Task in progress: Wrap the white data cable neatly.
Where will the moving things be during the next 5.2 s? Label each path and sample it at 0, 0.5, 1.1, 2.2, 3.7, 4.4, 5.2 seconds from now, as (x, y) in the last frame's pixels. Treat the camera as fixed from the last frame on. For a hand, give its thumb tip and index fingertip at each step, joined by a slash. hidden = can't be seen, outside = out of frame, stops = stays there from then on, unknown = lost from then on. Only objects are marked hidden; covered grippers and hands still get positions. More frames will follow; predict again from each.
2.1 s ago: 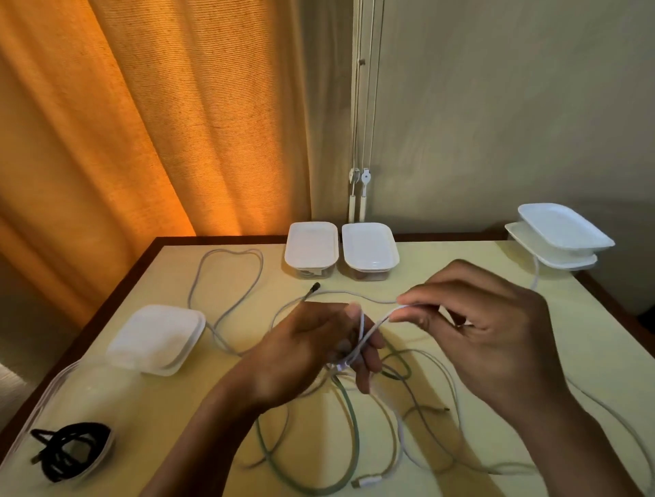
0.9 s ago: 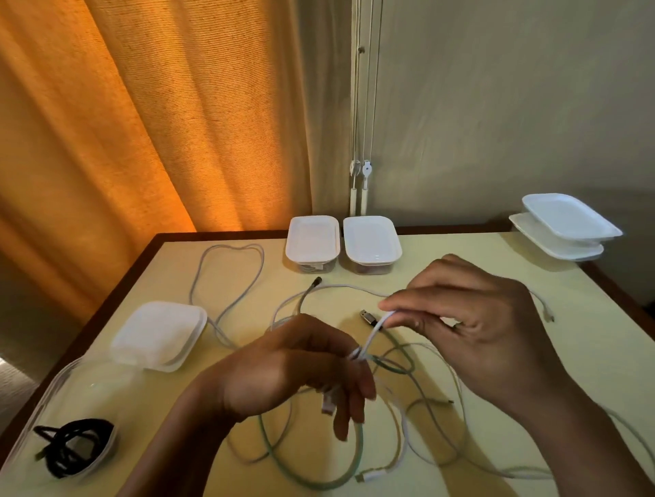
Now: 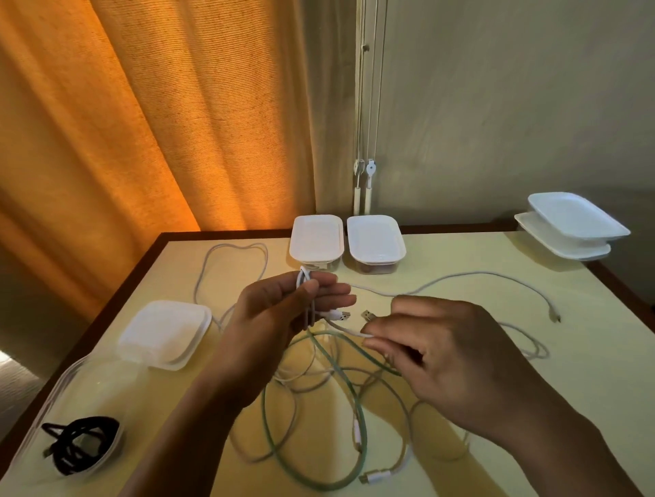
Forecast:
white data cable: (309, 302) (368, 350) (346, 287) (316, 276) (335, 299) (329, 287) (269, 256)
left hand: (309, 283)/(333, 279) (364, 307)/(388, 358) (316, 262)/(387, 264) (324, 263)/(337, 248) (345, 332)/(347, 315) (324, 274)/(347, 268) (279, 261)/(289, 243)
right hand: (369, 336)/(366, 342) (390, 323)/(388, 323) (363, 334)/(358, 361) (390, 304)/(368, 295) (389, 341)/(364, 326) (359, 317)/(358, 283) (343, 340)/(330, 316)

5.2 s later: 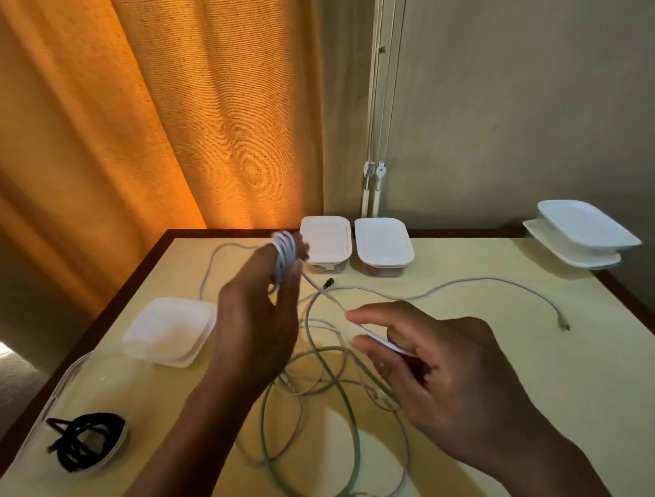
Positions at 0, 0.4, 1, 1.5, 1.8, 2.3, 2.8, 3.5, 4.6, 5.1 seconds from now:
white data cable: (285, 256) (362, 362) (340, 280) (361, 336) (371, 341) (366, 322) (372, 332) (387, 326) (379, 338) (383, 342)
left hand: (293, 261)/(303, 244) (373, 377)/(374, 385) (338, 272)/(361, 258) (376, 366)/(385, 352) (395, 372)/(392, 366) (392, 349)/(384, 343) (375, 362)/(375, 344) (379, 325)/(387, 320) (360, 328)/(377, 336) (368, 331)/(383, 338)
right hand: (361, 343)/(347, 319) (413, 305)/(414, 293) (347, 355)/(338, 333) (412, 309)/(405, 300) (398, 323)/(384, 325) (394, 299)/(374, 301) (389, 309)/(364, 313) (405, 307)/(388, 308) (400, 322)/(387, 311) (396, 324)/(383, 323)

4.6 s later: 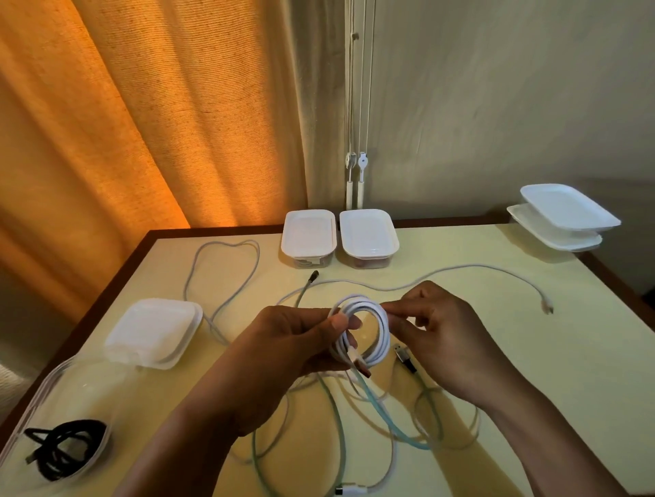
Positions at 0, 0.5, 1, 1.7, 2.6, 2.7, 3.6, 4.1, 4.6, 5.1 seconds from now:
white data cable: (360, 330) (364, 333) (349, 321) (353, 320) (328, 292) (326, 292) (340, 298) (356, 307) (356, 307) (341, 296)
left hand: (338, 320)/(358, 328) (348, 323)/(364, 329) (336, 310)/(347, 318) (337, 308)/(352, 318) (309, 288)/(322, 293) (309, 288)/(322, 288) (326, 303)/(339, 303) (344, 313)/(354, 311) (345, 313)/(356, 309) (331, 308)/(340, 306)
right hand: (381, 312)/(368, 302) (376, 315)/(364, 314) (368, 335)/(367, 280) (370, 351)/(363, 337) (390, 323)/(371, 300) (371, 340)/(357, 328) (392, 299)/(383, 300) (389, 294)/(371, 294) (387, 291)/(359, 295) (375, 308)/(360, 284)

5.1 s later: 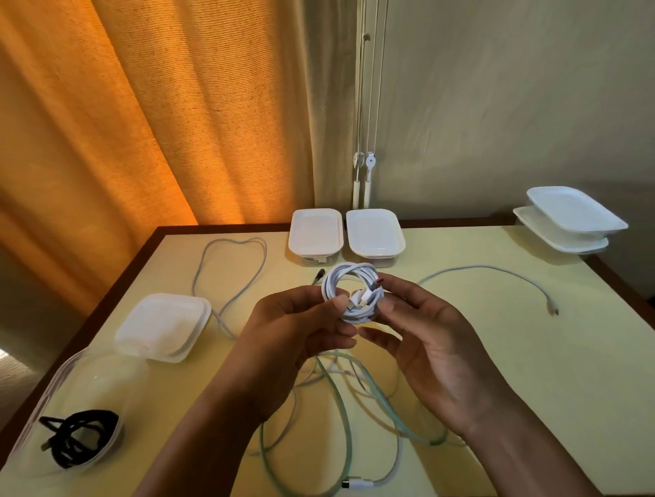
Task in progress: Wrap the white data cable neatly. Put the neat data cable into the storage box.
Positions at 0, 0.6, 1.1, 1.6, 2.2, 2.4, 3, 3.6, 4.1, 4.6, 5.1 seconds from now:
white data cable: (352, 292) (206, 358) (58, 387) (84, 399) (85, 395) (85, 395) (85, 395) hidden hidden hidden hidden
clear plastic storage box: (77, 410) (77, 410) (77, 410) (77, 410) (77, 410) (77, 410) (77, 410) (77, 410) (77, 410) (96, 421) (177, 406)
white box lid: (163, 326) (163, 326) (163, 326) (163, 326) (153, 325) (163, 321) (193, 289) (110, 379) (119, 394) (125, 396) (203, 376)
left hand: (342, 304)/(349, 303) (183, 347)/(195, 340) (52, 373)/(63, 374) (82, 387)/(73, 402) (53, 399)/(43, 399) (52, 401)/(45, 401) (55, 392)/(46, 395) (30, 359)/(41, 368) (54, 379)/(55, 384) (74, 391)/(60, 372) (134, 348)/(139, 363)
right hand: (385, 306)/(369, 281) (250, 342)/(241, 334) (104, 360)/(106, 354) (143, 363)/(146, 365) (173, 361)/(168, 326) (187, 356)/(193, 342) (198, 314)/(207, 315) (108, 311)/(113, 321) (132, 346)/(148, 334) (133, 352)/(145, 333) (214, 317)/(225, 334)

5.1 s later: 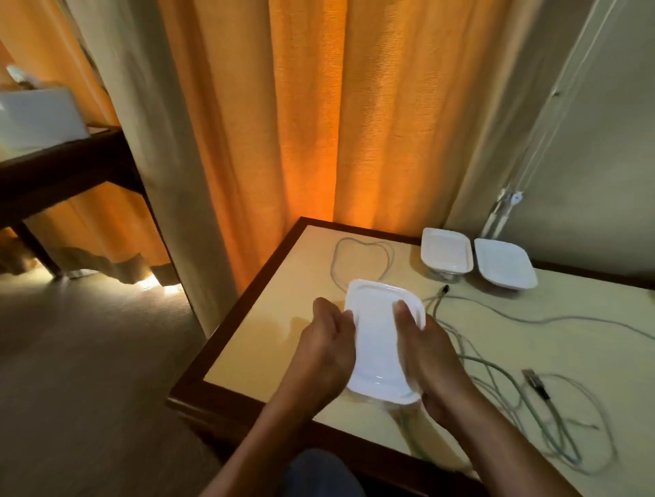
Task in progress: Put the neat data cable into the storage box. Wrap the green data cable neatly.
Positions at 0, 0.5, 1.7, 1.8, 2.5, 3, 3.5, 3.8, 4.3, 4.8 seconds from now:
green data cable: (496, 369) (496, 369) (496, 369) (496, 369) (459, 382) (569, 305) (505, 336) (537, 282) (622, 205) (561, 239)
clear plastic storage box: (384, 354) (566, 372) (471, 247) (464, 247) (518, 241) stops
white box lid: (383, 340) (530, 361) (476, 234) (470, 234) (567, 226) stops
left hand: (351, 303)/(346, 316) (465, 303)/(457, 335) (437, 244)/(444, 251) (433, 245)/(443, 249) (447, 354)/(436, 337) (441, 365)/(447, 341) (513, 306)/(510, 301) (584, 223)/(576, 226) outside (653, 127)/outside
right hand: (400, 298)/(393, 314) (514, 322)/(505, 336) (470, 235)/(485, 241) (464, 236)/(478, 242) (510, 365)/(520, 379) outside (619, 327)/(622, 305) (634, 269)/(606, 265) outside (650, 268)/(621, 274)

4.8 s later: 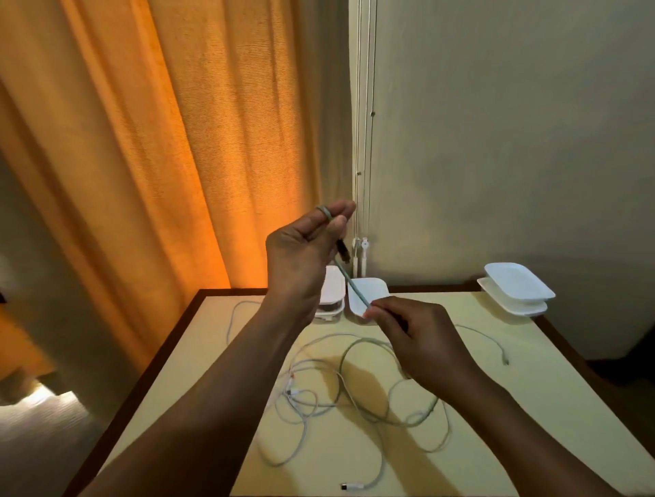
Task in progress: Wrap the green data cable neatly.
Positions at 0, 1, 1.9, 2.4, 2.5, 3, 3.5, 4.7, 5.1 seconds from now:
green data cable: (353, 287) (368, 232) (360, 268) (382, 305) (366, 283) (352, 284) (379, 340) (376, 318) (351, 287)
left hand: (342, 227)/(347, 208) (370, 234)/(390, 236) (350, 266)/(361, 266) (381, 325)/(387, 337) (377, 301)/(392, 304) (351, 289)/(361, 287) (379, 358)/(388, 375) (385, 335)/(397, 349) (346, 279)/(355, 292)
right hand: (370, 309)/(362, 314) (369, 227)/(368, 228) (383, 276)/(396, 291) (389, 243)/(386, 236) (375, 248)/(369, 250) (374, 322)/(369, 326) (396, 286)/(390, 283) (395, 274)/(387, 273) (376, 313)/(368, 336)

